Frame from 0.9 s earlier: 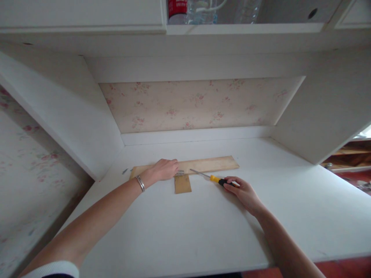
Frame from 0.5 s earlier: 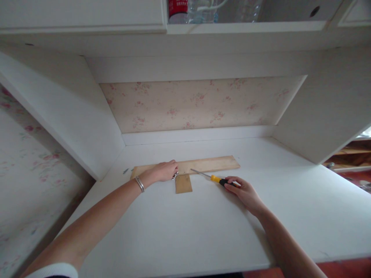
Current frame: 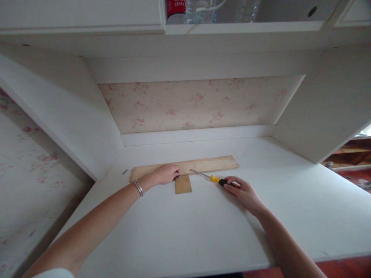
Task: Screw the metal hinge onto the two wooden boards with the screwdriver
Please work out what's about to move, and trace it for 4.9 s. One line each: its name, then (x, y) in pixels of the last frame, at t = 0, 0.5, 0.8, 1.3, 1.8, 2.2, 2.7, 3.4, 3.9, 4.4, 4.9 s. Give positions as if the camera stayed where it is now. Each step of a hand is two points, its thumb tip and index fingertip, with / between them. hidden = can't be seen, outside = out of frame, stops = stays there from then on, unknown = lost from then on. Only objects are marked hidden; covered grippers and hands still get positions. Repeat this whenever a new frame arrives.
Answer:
small metal hinge: (176, 178) (174, 175) (175, 179) (172, 184) (173, 186) (175, 186) (172, 188) (177, 192) (170, 187) (168, 196) (166, 201)
left hand: (179, 174)/(178, 176) (174, 172)/(174, 173) (174, 176)/(175, 177) (172, 178)/(176, 181) (172, 181)/(176, 181) (172, 183)/(174, 185) (174, 182)/(175, 185) (176, 191)/(178, 195) (169, 185)/(170, 190) (167, 197)/(168, 201) (168, 192)/(168, 197)

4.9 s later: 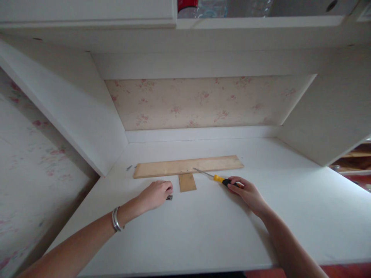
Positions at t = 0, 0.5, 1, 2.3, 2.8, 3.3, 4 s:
small metal hinge: (169, 198) (167, 197) (167, 197) (167, 197) (167, 197) (162, 188) (138, 157)
long wooden board: (190, 165) (190, 165) (187, 166) (164, 144) stops
yellow and black screwdriver: (219, 179) (218, 180) (214, 178) (169, 162) (153, 161) (161, 160) (162, 162)
left hand: (172, 189)/(172, 194) (131, 170)/(133, 170) (153, 176)/(154, 164) (146, 150)/(148, 143) (155, 195)/(157, 188) (159, 186)/(159, 190) (137, 157)/(136, 160)
right hand: (230, 185)/(232, 185) (226, 188)/(224, 179) (220, 185)/(220, 177) (175, 171)/(174, 164) (155, 171)/(156, 167) (158, 168)/(164, 167) (189, 186)/(183, 171)

